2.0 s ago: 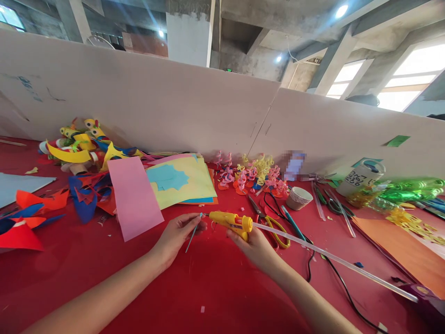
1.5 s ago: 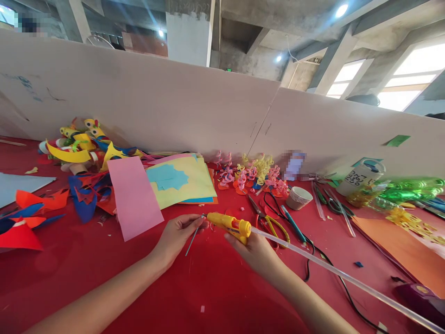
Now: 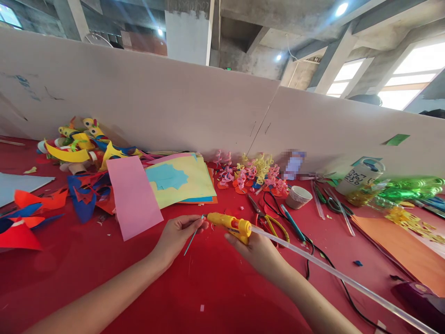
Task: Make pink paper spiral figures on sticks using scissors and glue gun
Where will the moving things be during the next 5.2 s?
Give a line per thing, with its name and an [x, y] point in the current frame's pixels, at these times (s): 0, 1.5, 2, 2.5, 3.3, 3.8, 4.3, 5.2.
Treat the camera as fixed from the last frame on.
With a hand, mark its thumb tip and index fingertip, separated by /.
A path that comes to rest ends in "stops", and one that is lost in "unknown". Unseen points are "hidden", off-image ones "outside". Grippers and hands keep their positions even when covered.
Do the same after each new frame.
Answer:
yellow hot glue gun: [232, 225] [234, 223] [311, 211] [307, 217] [282, 205] stops
thin light blue stick: [193, 238] [193, 239] [194, 239] [195, 238] [200, 237] [201, 239] [200, 242] [207, 243]
small pink paper piece: hidden hidden [241, 208] [241, 208] [231, 207] [207, 217] stops
left hand: [205, 219]/[207, 221] [205, 221]/[208, 223] [205, 220]/[207, 220] [206, 222]/[208, 221] [206, 222]/[207, 219] [208, 225]/[210, 222] [208, 227]/[211, 224] [212, 230]/[214, 227]
right hand: [227, 234]/[223, 230] [230, 230]/[227, 229] [303, 216]/[303, 220] [304, 216]/[313, 230] [233, 209]/[230, 208] [212, 222]/[212, 217] [210, 223]/[210, 219] [209, 221]/[211, 223]

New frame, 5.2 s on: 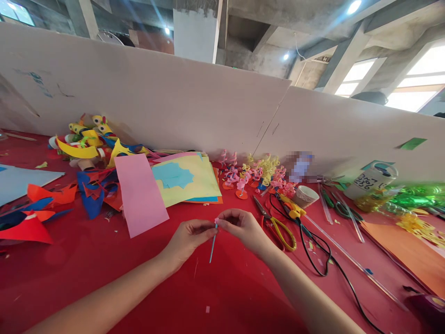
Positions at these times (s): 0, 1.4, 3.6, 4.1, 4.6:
teal and black pen-like tool: [305, 225] [305, 225] [305, 225] [299, 216] [320, 193]
left hand: [218, 231]/[221, 228] [221, 235]/[220, 236] [220, 237]/[220, 240] stops
right hand: [216, 221]/[217, 223] [224, 213]/[221, 226] [306, 219]/[308, 227] [301, 223]/[302, 218] [320, 205]/[315, 198]

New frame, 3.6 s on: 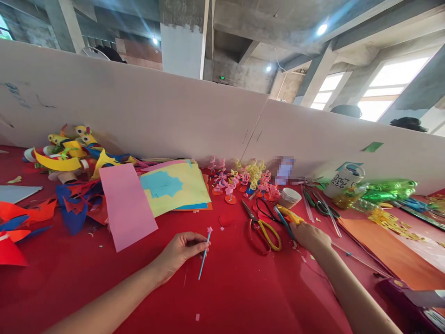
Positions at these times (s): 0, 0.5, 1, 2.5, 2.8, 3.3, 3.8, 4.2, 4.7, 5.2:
yellow hot glue gun: [291, 216] [291, 216] [291, 216] [291, 216] [291, 216] [291, 216] [291, 216] [291, 216] [285, 214] [279, 211]
thin light blue stick: [204, 256] [205, 256] [205, 255] [239, 214] [242, 214] [228, 229] [220, 229] [217, 232] [217, 230] [212, 226]
small pink paper piece: [210, 230] [211, 230] [210, 229] [249, 204] [252, 205] [235, 222] [223, 222] [218, 221] [217, 217] [213, 209]
red paper disc: [226, 220] [226, 220] [226, 220] [226, 220] [228, 221] [218, 239] [217, 245] stops
teal and black pen-like tool: [284, 221] [282, 218] [299, 196] [311, 227] stops
left hand: [210, 244]/[210, 247] [210, 244]/[210, 248] [210, 245]/[211, 248] [217, 234]/[221, 228] [225, 233]/[232, 228] [213, 251]/[216, 242] [219, 238]/[221, 233] [217, 233]/[218, 233] [217, 233]/[218, 233] [212, 228]/[213, 228]
right hand: [291, 220]/[294, 228] [287, 225]/[288, 220] [302, 207]/[298, 200] [234, 224]/[231, 224] [237, 222]/[235, 224] [223, 238]/[219, 239] [220, 240]/[214, 240] [264, 215]/[264, 220] unknown

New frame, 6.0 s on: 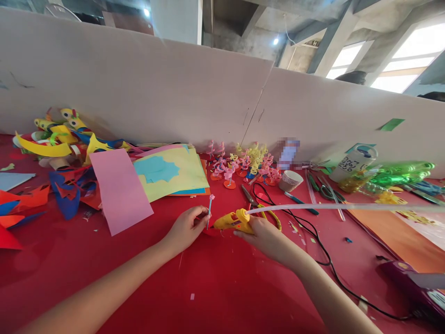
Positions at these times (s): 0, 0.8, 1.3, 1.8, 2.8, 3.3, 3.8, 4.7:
yellow hot glue gun: [235, 221] [234, 221] [235, 220] [287, 193] [293, 204] stops
thin light blue stick: [209, 212] [210, 212] [209, 212] [209, 213] [211, 207] [218, 211] stops
small pink paper piece: [211, 197] [212, 196] [211, 196] [210, 197] [212, 196] [222, 199] [220, 200] [217, 200]
left hand: [210, 215]/[210, 218] [210, 215]/[210, 218] [210, 215]/[210, 218] [209, 215]/[210, 217] [209, 216]/[211, 216] [213, 236]/[212, 225] [213, 240]/[212, 226] [213, 216]/[214, 216]
right hand: [236, 232]/[244, 233] [237, 232]/[242, 232] [236, 231]/[242, 232] [279, 199]/[279, 212] [209, 222]/[210, 221] [216, 223]/[215, 223] stops

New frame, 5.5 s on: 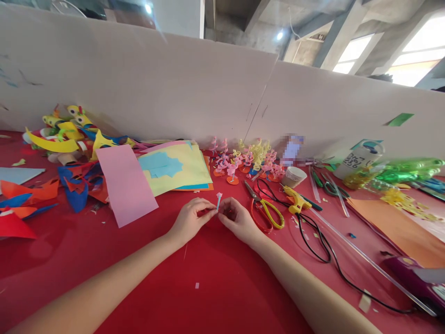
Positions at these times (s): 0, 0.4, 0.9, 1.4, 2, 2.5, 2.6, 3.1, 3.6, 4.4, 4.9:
right hand: [220, 215]/[220, 211] [216, 218]/[217, 216] [216, 217]/[219, 220] stops

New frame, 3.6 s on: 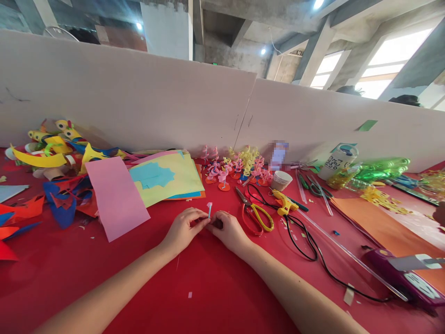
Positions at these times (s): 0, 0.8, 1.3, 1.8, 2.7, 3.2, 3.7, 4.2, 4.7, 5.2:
left hand: [209, 219]/[209, 221] [209, 219]/[209, 220] [209, 218]/[210, 221] [209, 219]/[210, 221] [208, 220]/[210, 220] [208, 218]/[210, 220] [206, 215]/[211, 213] [207, 218]/[209, 218] [206, 218]/[209, 219] [201, 216]/[208, 213]

